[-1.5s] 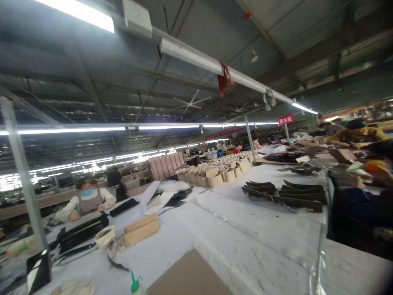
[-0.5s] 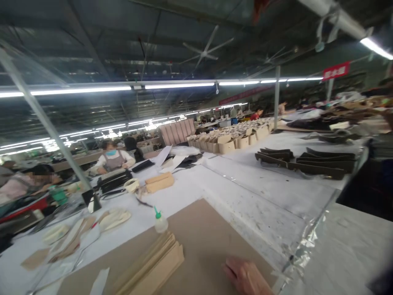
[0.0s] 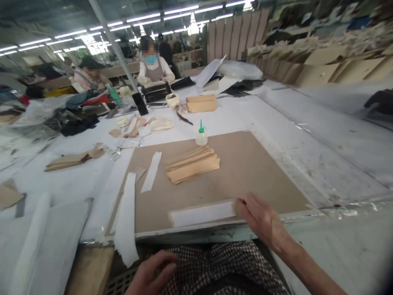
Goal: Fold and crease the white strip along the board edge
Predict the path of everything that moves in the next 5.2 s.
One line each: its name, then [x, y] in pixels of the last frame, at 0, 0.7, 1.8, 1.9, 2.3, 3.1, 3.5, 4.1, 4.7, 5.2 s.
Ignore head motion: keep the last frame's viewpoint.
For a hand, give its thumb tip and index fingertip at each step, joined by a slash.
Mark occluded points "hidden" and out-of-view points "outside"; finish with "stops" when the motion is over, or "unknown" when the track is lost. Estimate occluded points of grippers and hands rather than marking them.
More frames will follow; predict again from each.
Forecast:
left hand: [175, 264]/[179, 264] [175, 214]/[172, 217] [169, 226]/[171, 224] [169, 227]/[172, 223] [167, 231]/[173, 221] [167, 230]/[176, 223] [167, 231]/[174, 229] [166, 227]/[174, 217] [168, 216]/[169, 214] [170, 215]/[171, 212]
right hand: [240, 203]/[236, 203] [189, 229]/[180, 222] [187, 228]/[176, 226] [187, 228]/[177, 227] [187, 228]/[175, 226] [189, 228]/[178, 225] [188, 230]/[175, 222] [187, 230]/[174, 220] [184, 225]/[175, 215] [184, 225]/[175, 215]

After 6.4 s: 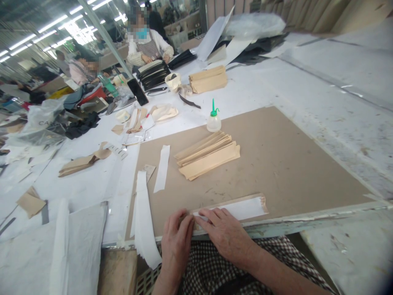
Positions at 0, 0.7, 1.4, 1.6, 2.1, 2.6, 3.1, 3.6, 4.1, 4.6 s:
white strip with tan backing: [229, 211] [229, 211] [230, 212] [230, 212] [230, 211] [230, 212] [228, 214] [233, 219] [227, 243] [231, 271]
left hand: [190, 223]/[193, 217] [190, 224]/[194, 216] [190, 218]/[191, 215] [189, 219]/[191, 215] [190, 223]/[194, 215] [192, 219]/[187, 209] [195, 225]/[186, 206] [206, 229]/[199, 205] [198, 237]/[196, 234] [206, 256]/[211, 251]
right hand: [207, 228]/[194, 217] [207, 228]/[195, 217] [208, 228]/[195, 219] [208, 229]/[195, 219] [208, 229]/[195, 218] [208, 225]/[202, 222] [200, 226]/[197, 214] [213, 229]/[210, 222] [211, 234]/[210, 234] [217, 252]/[218, 258]

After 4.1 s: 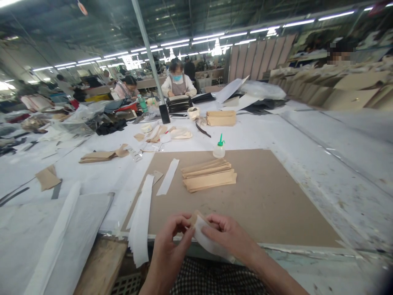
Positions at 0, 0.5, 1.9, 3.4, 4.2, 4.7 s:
white strip with tan backing: [212, 239] [211, 256] [216, 267] [212, 252] [209, 253] [214, 249]
left hand: [191, 229]/[189, 228] [195, 241]/[199, 238] [197, 239]/[203, 238] [199, 245]/[202, 235] [208, 247]/[205, 241] [209, 248]/[205, 241]
right hand: [201, 229]/[200, 232] [204, 239]/[203, 248] [208, 244]/[201, 239] [216, 232]/[215, 243] [213, 241]/[208, 239] [217, 240]/[211, 227]

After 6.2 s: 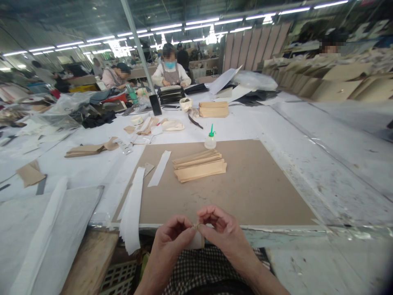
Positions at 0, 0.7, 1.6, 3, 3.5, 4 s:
white strip with tan backing: [196, 238] [191, 239] [205, 240] [202, 215] [215, 220] [208, 219]
left hand: [195, 228]/[191, 232] [187, 222]/[184, 228] [183, 213]/[183, 222] unknown
right hand: [199, 225]/[198, 217] [197, 218]/[192, 217] [193, 225]/[193, 227] [219, 221]/[212, 216] [196, 214]/[192, 210] [192, 213]/[190, 211]

